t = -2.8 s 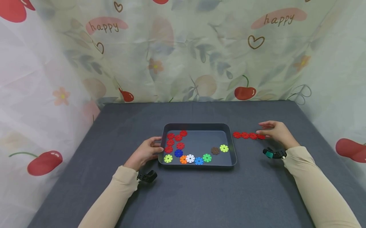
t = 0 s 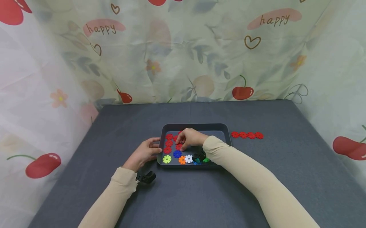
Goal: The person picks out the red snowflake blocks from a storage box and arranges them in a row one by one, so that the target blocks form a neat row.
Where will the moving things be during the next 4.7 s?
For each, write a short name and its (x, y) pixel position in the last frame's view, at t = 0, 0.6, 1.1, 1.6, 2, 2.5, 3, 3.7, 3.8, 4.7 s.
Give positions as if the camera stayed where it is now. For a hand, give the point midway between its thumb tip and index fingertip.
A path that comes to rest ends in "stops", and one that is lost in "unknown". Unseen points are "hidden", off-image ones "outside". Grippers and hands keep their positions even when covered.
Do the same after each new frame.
red snowflake block: (179, 147) (180, 147) (181, 146) (192, 136) (206, 125) (240, 115) (264, 124) (266, 133) stops
right hand: (179, 146) (180, 147) (182, 146) (192, 136) (206, 126) (236, 116) (259, 124) (261, 132) stops

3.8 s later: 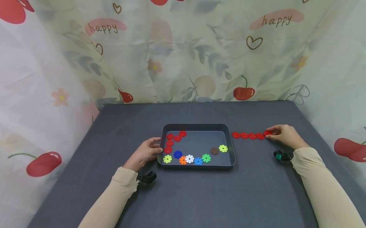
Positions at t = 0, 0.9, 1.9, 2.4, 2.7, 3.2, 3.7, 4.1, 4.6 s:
right hand: (262, 132) (263, 134) (260, 126) (218, 111) (195, 119) (182, 131) (181, 136) stops

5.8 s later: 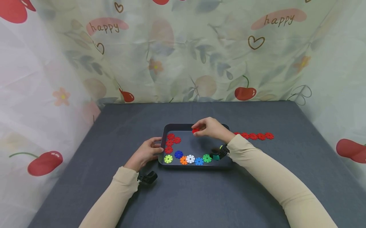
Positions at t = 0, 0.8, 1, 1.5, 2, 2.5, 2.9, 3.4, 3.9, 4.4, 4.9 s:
red snowflake block: (196, 130) (237, 110) (249, 109) (272, 113) (280, 126) (279, 133) stops
right hand: (193, 132) (231, 110) (244, 108) (265, 113) (274, 126) (274, 132) (273, 132) (272, 133) (272, 133) (272, 133) (274, 130)

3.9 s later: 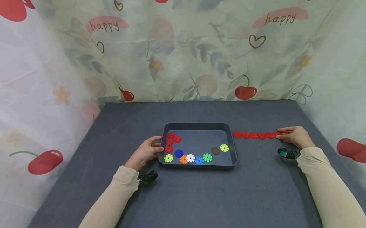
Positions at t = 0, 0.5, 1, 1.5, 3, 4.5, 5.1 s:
red snowflake block: (177, 139) (177, 139) (177, 139) (177, 139) (177, 139) (178, 138) (190, 126)
right hand: (273, 132) (273, 133) (274, 130) (260, 111) (178, 136) (179, 138) (189, 127)

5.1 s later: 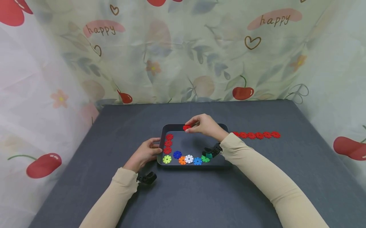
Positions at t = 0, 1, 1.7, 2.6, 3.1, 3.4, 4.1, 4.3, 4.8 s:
red snowflake block: (187, 127) (244, 120) (242, 142) (239, 144) stops
right hand: (186, 128) (239, 121) (237, 142) (235, 144) (235, 144) (235, 144) (223, 124) (209, 121) (174, 131)

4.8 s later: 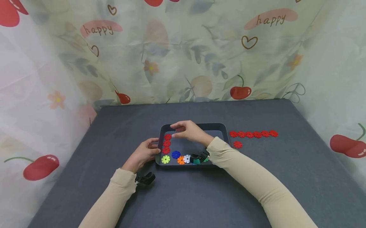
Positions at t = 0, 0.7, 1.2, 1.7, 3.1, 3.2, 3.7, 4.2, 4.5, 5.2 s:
red snowflake block: (168, 137) (167, 137) (167, 138) (169, 141) (179, 133) (181, 132) (194, 129) (220, 122) (238, 124) (249, 140)
right hand: (173, 130) (167, 135) (167, 138) (169, 141) (176, 134) (177, 133) (190, 130) (215, 123) (232, 123) (243, 140)

